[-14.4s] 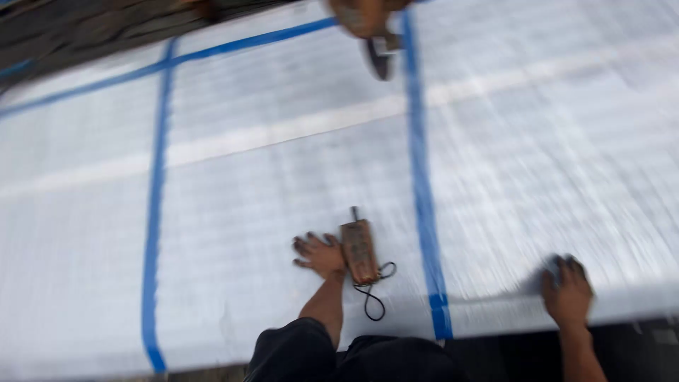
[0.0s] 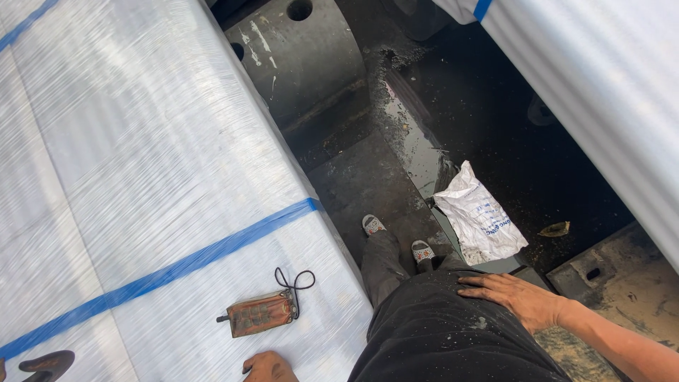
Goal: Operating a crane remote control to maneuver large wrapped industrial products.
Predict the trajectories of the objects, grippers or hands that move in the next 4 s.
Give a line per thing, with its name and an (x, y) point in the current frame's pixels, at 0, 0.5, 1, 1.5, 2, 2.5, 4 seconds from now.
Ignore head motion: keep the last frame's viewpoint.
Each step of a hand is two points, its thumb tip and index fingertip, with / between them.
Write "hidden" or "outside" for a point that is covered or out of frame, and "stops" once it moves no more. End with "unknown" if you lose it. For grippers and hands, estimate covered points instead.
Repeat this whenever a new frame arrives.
orange crane remote control: (261, 314) (261, 314) (261, 314) (261, 314) (261, 314) (209, 284) (184, 163)
right hand: (483, 330)/(460, 296) (489, 265)/(457, 240) (461, 217)/(416, 209) (302, 192)/(292, 175) (230, 198)/(221, 196) (219, 195)/(213, 199) (165, 179)/(186, 191)

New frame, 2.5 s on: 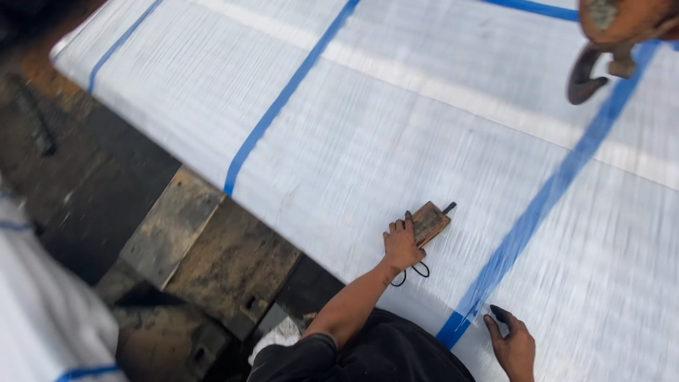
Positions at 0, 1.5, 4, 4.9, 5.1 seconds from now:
orange crane remote control: (426, 224) (522, 359) (521, 351) (516, 365) (520, 373)
left hand: (427, 253)/(405, 216) (527, 373)/(502, 329) (388, 339)/(375, 322) (358, 360)/(353, 355) (364, 371)/(361, 368)
right hand: (487, 318)/(496, 309) (547, 327)/(524, 312) (547, 316)/(521, 308) (536, 322)/(512, 316) (540, 330)/(514, 321)

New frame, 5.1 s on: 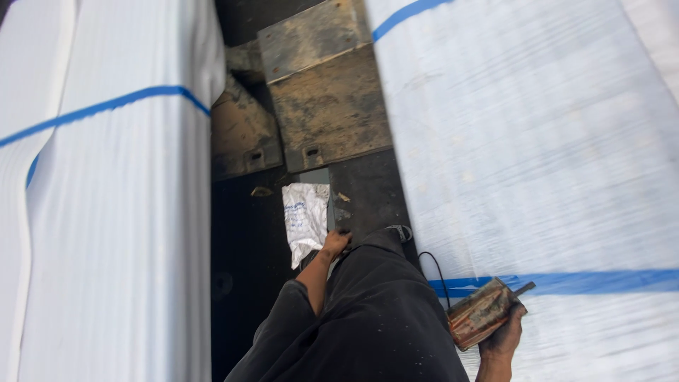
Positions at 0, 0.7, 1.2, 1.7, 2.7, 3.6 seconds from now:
orange crane remote control: (482, 313) (474, 316) (482, 322) (480, 301) (398, 182) (387, 218)
left hand: (352, 233)/(350, 231) (338, 240)/(337, 238) (342, 231)/(341, 230) (426, 222)/(429, 210) (408, 189)/(391, 177) (390, 225)/(374, 211)
right hand: (526, 307)/(507, 289) (516, 307)/(499, 295) (524, 314)/(509, 302) (521, 292)/(507, 282) (399, 154)/(393, 157) (379, 195)/(377, 185)

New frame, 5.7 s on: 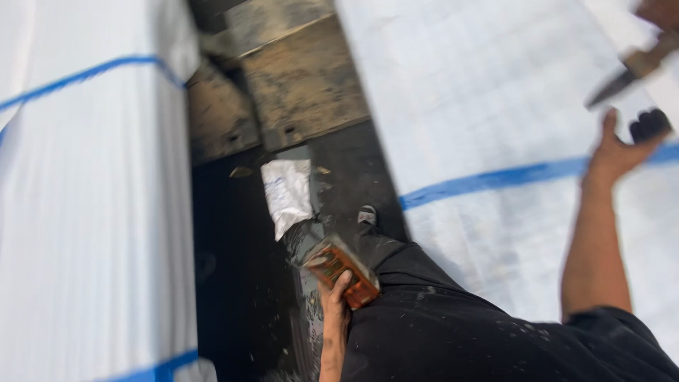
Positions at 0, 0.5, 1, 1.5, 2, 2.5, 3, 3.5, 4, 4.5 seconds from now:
orange crane hook with pulley block: (644, 59) (477, 107) (405, 102) (307, 117) (241, 146) (241, 146) (241, 146) hidden hidden hidden
left hand: (344, 273)/(330, 259) (358, 269)/(349, 258) (353, 271)/(342, 260) (353, 269)/(342, 260) (353, 267)/(343, 259) (354, 267)/(344, 260) (350, 267)/(340, 260) (353, 267)/(342, 259) (354, 267)/(343, 259) (356, 265)/(347, 258)
right hand: (600, 115)/(649, 109) (468, 108)/(475, 107) (373, 146)/(383, 139) (303, 190)/(302, 158) (345, 236)/(333, 249) (347, 258)/(332, 249) (345, 262)/(334, 254) (345, 260)/(337, 255) (347, 259)/(341, 252) (350, 255)/(344, 251)

